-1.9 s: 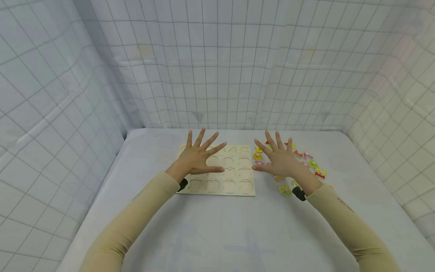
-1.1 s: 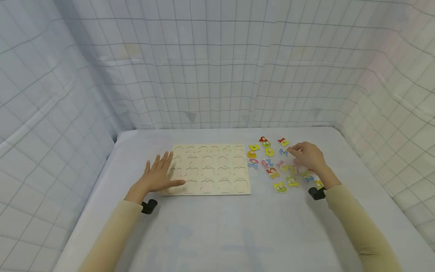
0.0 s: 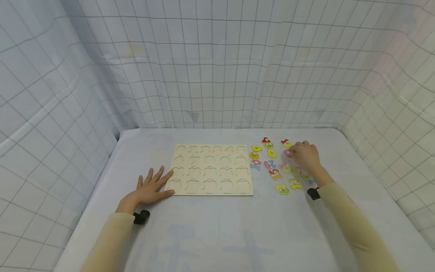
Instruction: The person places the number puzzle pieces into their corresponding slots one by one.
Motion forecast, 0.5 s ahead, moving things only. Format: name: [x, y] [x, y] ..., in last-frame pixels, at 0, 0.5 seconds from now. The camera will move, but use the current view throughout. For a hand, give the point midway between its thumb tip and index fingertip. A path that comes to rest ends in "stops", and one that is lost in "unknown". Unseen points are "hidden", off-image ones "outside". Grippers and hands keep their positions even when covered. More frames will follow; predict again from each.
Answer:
pink number 0 puzzle piece: [288, 153] [224, 148]
right hand: [280, 153] [221, 148]

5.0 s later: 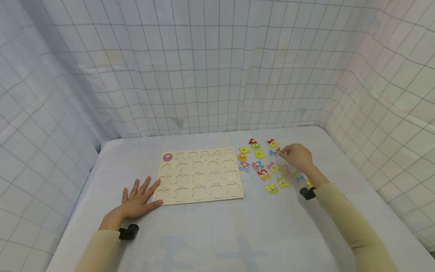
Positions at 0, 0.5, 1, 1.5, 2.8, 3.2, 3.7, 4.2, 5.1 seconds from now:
red-orange number 1 puzzle piece: [279, 150] [279, 150] [279, 150] [279, 150] [228, 146] [191, 157] [179, 158] stops
right hand: [274, 154] [285, 156] [287, 157] [274, 152] [220, 146] [184, 155] [173, 156] [172, 156] [206, 147]

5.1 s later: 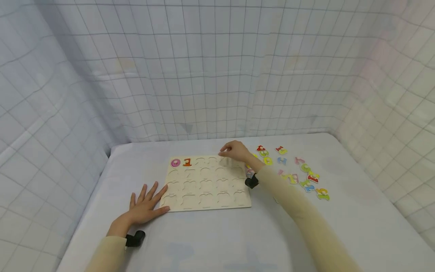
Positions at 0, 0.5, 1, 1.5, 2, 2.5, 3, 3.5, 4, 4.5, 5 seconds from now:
blue number 2 puzzle piece: [282, 161] [282, 161] [281, 160] [281, 160] [271, 154] [233, 153] [205, 160] [200, 161] stops
right hand: [213, 153] [266, 153] [274, 160] [274, 160] [264, 154] [226, 153] [198, 160] [193, 161] [192, 162] [194, 161] [214, 153]

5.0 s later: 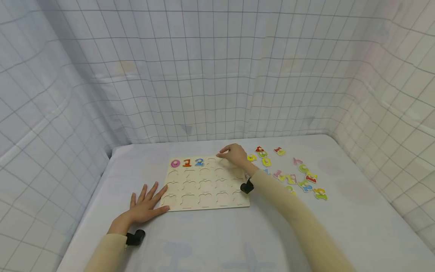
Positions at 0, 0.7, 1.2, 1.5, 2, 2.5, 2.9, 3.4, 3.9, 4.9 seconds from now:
green number 3 puzzle piece: [262, 154] [262, 154] [263, 155] [262, 154] [260, 152] [237, 155] [215, 161] [211, 162] stops
right hand: [212, 154] [258, 152] [257, 155] [257, 155] [255, 151] [231, 153] [210, 159] [205, 160] [204, 161] [250, 148]

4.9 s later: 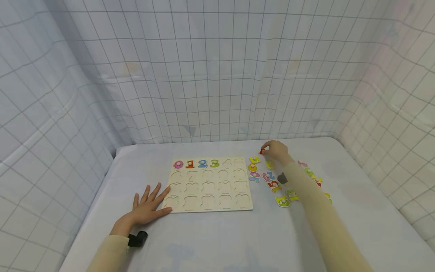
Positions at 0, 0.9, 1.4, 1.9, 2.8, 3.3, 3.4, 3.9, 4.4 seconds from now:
red number 4 puzzle piece: [262, 151] [263, 151] [246, 153] [229, 162] stops
right hand: [254, 151] [257, 152] [239, 155] [224, 163] [220, 163] [222, 162] [225, 160] [245, 157] [247, 158]

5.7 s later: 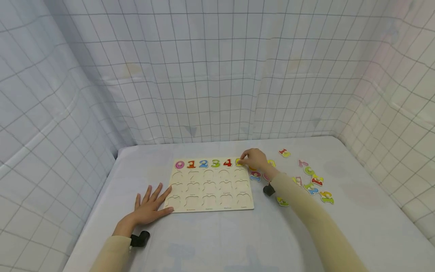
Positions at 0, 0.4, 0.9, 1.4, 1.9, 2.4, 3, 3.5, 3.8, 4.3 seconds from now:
orange number 6 puzzle piece: [253, 167] [253, 167] [253, 167] [253, 167] [253, 166] [252, 165] [225, 164] [194, 169] [181, 174] [176, 176]
right hand: [233, 161] [232, 162] [233, 161] [244, 162] [245, 166] [243, 164] [217, 163] [186, 169] [174, 173] [169, 175]

